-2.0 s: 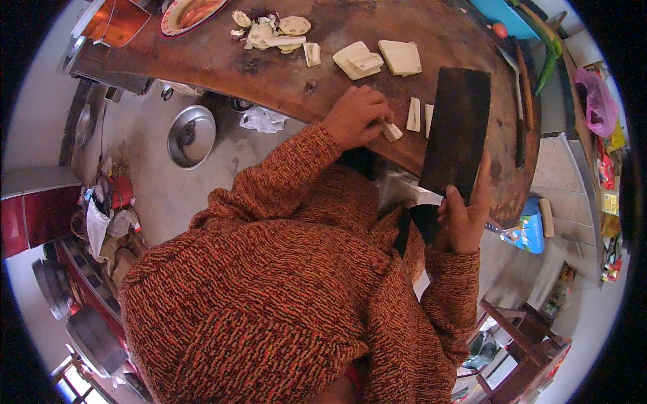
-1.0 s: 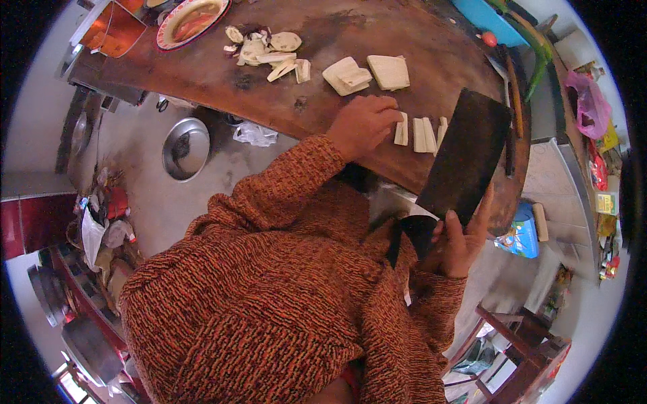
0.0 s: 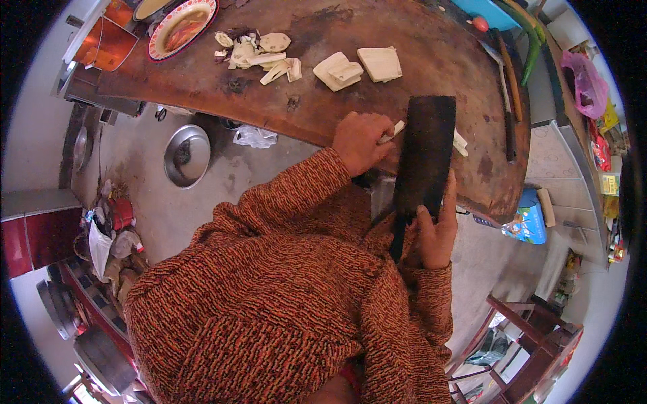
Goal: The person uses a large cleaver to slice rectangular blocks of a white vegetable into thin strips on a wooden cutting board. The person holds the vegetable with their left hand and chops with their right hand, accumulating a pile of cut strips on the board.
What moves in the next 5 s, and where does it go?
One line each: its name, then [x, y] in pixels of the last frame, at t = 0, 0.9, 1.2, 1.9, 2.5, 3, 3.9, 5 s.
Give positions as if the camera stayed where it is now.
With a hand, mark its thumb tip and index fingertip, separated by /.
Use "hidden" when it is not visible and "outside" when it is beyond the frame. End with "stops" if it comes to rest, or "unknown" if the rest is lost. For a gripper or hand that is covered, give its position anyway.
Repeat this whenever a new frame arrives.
large dark cleaver: [426, 157] [419, 157] [419, 159] [416, 163] [417, 166] [416, 166] [430, 163] [413, 156]
left hand: [391, 145]/[386, 134] [394, 139]/[389, 133] [395, 140]/[390, 135] [396, 140]/[391, 136] [395, 140]/[391, 134] [396, 142]/[392, 137] [381, 135]/[383, 125] [387, 137]/[389, 133]
right hand: [425, 209]/[452, 170] [423, 216]/[451, 172] [419, 220]/[448, 177] [417, 222]/[444, 178] [420, 226]/[446, 181] [418, 228]/[442, 180] [430, 221]/[461, 182] [418, 228]/[435, 179]

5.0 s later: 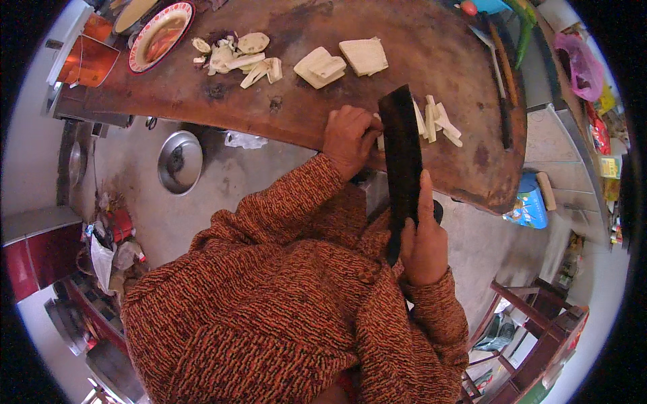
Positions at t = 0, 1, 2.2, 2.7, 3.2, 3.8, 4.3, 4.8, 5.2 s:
large dark cleaver: [403, 151] [428, 143] [445, 157] [443, 159] [448, 160] [445, 163] [440, 165] [413, 161] [441, 149]
narrow white vegetable strip: [380, 132] [379, 134] [354, 120] [355, 113] [283, 85] stops
narrow white vegetable slab: [329, 67] [329, 67] [329, 67] [329, 67] [329, 67] [341, 81] [376, 109] [367, 101] [382, 118]
pile of white vegetable strips: [435, 120] [435, 120] [435, 120] [435, 120] [435, 120] [435, 120] [435, 120] [447, 127] [446, 125]
left hand: [376, 132]/[377, 128] [370, 130]/[372, 121] [352, 125]/[349, 117] [366, 124]/[360, 114] [258, 70]/[254, 63] [342, 93]/[330, 73] [371, 116]/[359, 108] [362, 111]/[356, 101] [374, 135]/[381, 117]
right hand: [413, 225]/[427, 175] [431, 200]/[459, 156] [437, 212]/[468, 181] [435, 211]/[466, 180] [440, 213]/[472, 183] [436, 216]/[468, 186] [430, 218]/[461, 184] [418, 213]/[441, 168] [442, 206]/[465, 165]

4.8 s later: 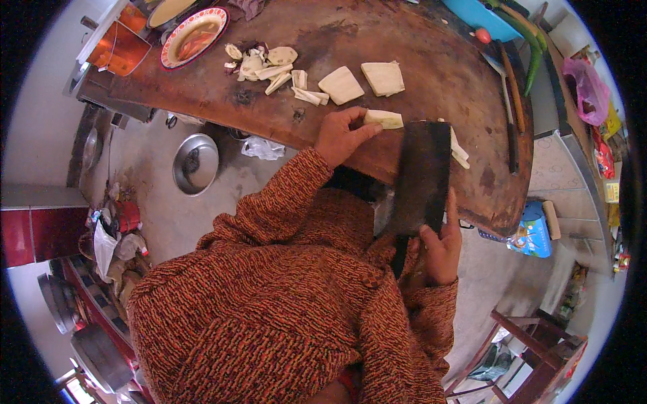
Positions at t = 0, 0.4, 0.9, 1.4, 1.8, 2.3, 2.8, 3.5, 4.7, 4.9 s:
large dark cleaver: [423, 179] [450, 170] [432, 166] [417, 161] [422, 153] [414, 158] [420, 150] [408, 153] [454, 146] [452, 160]
narrow white vegetable slab: [384, 119] [396, 136] [397, 142] [396, 145] [395, 144] [395, 145] [395, 144] [393, 148] hidden hidden
left hand: [378, 129]/[374, 120] [388, 153]/[395, 136] [387, 158]/[394, 139] [390, 161]/[396, 140] [390, 161]/[398, 141] [388, 156]/[394, 145] [387, 158]/[394, 141] [386, 158]/[390, 144] [430, 174]/[438, 163] [449, 199]/[456, 185]
right hand: [424, 228]/[449, 187] [448, 224]/[471, 185] [440, 233]/[461, 184] [432, 233]/[440, 179] [438, 210]/[450, 159] [431, 228]/[439, 174] [433, 213]/[442, 160] [429, 222]/[431, 166] [476, 209]/[480, 192] [474, 210]/[477, 195]

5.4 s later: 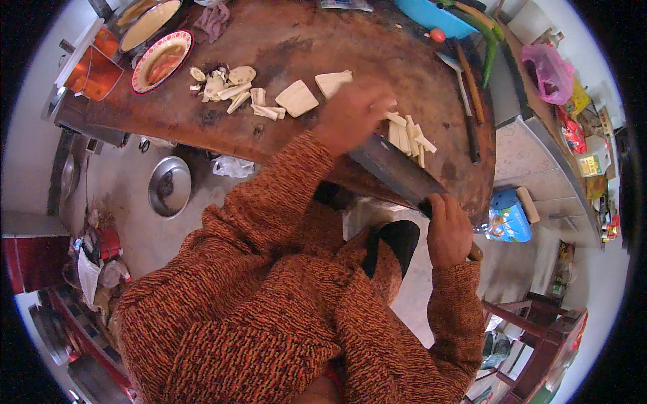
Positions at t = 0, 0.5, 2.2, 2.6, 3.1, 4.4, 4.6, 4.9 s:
large dark cleaver: [389, 167] [371, 170] [375, 148] [369, 143] [375, 147] [361, 143] [386, 138] [365, 150]
wide white vegetable slab: [296, 98] [300, 99] [360, 155] [359, 156] [359, 156] [354, 159] stops
left hand: [388, 108]/[386, 98] [311, 123]/[295, 83] [357, 170]/[360, 148] [358, 171]/[361, 148] [358, 171]/[359, 150] [349, 167]/[352, 149] stops
right hand: [435, 213]/[433, 195] [393, 226]/[393, 195] [415, 214]/[398, 172] [408, 208]/[392, 163] [416, 216]/[401, 168] [401, 204]/[386, 156] [412, 205]/[404, 153] [402, 218]/[391, 164]

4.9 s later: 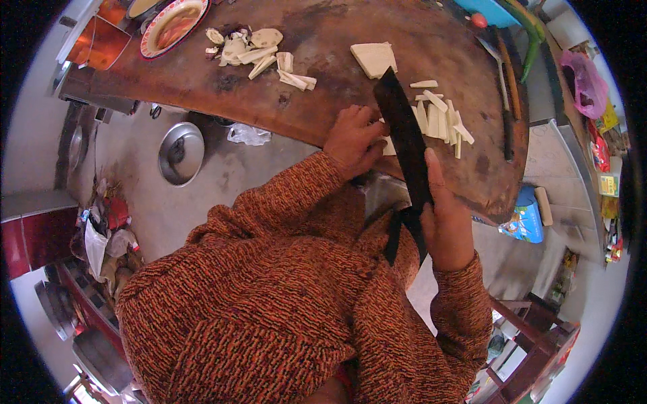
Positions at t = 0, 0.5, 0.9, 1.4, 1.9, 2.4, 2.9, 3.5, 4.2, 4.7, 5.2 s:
large dark cleaver: [404, 133] [409, 121] [399, 131] [412, 121] [383, 123] [435, 118] [444, 125] [430, 150] [464, 155] [466, 161] [455, 161]
wide white vegetable slab: [386, 139] [383, 139] [380, 139] [379, 139] [373, 146] [389, 140] hidden hidden hidden hidden hidden
wide white vegetable slab: [374, 59] [374, 59] [374, 59] [374, 59] [374, 59] [374, 59] [374, 59] [374, 59] [380, 62] [387, 55] [332, 43]
pile of white vegetable strips: [442, 119] [442, 119] [442, 119] [442, 119] [442, 119] [442, 119] [453, 125] [451, 123] [425, 116] stops
left hand: [378, 145]/[383, 131] [378, 143]/[380, 128] [372, 146]/[377, 133] [372, 144]/[377, 128] [368, 144]/[373, 134] [379, 142]/[385, 130] [402, 126]/[404, 118] [440, 108]/[439, 90] [381, 84]/[370, 46] [394, 71]/[372, 40] [372, 72]/[385, 43]
right hand: [434, 211]/[432, 153] [431, 195]/[434, 138] [426, 205]/[426, 147] [433, 193]/[436, 135] [403, 197]/[409, 143] [447, 183]/[457, 142] [469, 189]/[473, 171] [462, 198]/[459, 181] [451, 223]/[469, 200] [444, 226]/[462, 205] [432, 225]/[449, 202]

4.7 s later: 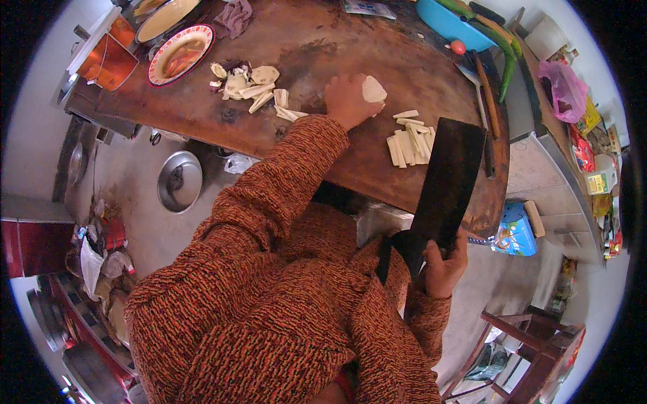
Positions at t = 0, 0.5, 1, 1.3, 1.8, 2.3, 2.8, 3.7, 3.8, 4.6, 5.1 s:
large dark cleaver: [448, 182] [437, 182] [426, 179] [404, 173] [394, 168] [394, 171] [396, 157] [392, 165] [393, 163] [415, 171] [396, 168]
wide white vegetable slab: [372, 90] [323, 80] stops
wide white vegetable slab: [373, 105] [371, 102] [373, 139] [367, 156] [364, 155] [367, 157] [356, 153] [370, 144] [365, 144] [353, 151] [372, 161]
pile of white vegetable strips: [410, 143] [410, 143] [400, 146] [431, 147] [421, 146] stops
left hand: [379, 104]/[360, 76] [360, 106]/[371, 78] [362, 156]/[369, 122] [359, 173]/[366, 139] [359, 175]/[369, 148] [361, 179]/[373, 149] [357, 173]/[361, 143] [371, 115]/[389, 114] [363, 120]/[374, 114] [354, 169]/[354, 139] [367, 171]/[372, 155]
right hand: [431, 244]/[446, 223] [419, 243]/[433, 221] [424, 234]/[450, 199] [421, 232]/[431, 187] [414, 232]/[419, 186] [413, 234]/[415, 186] [414, 213]/[430, 168] [402, 216]/[417, 176] [402, 216]/[418, 178] [409, 229]/[440, 189] [415, 235]/[419, 188]

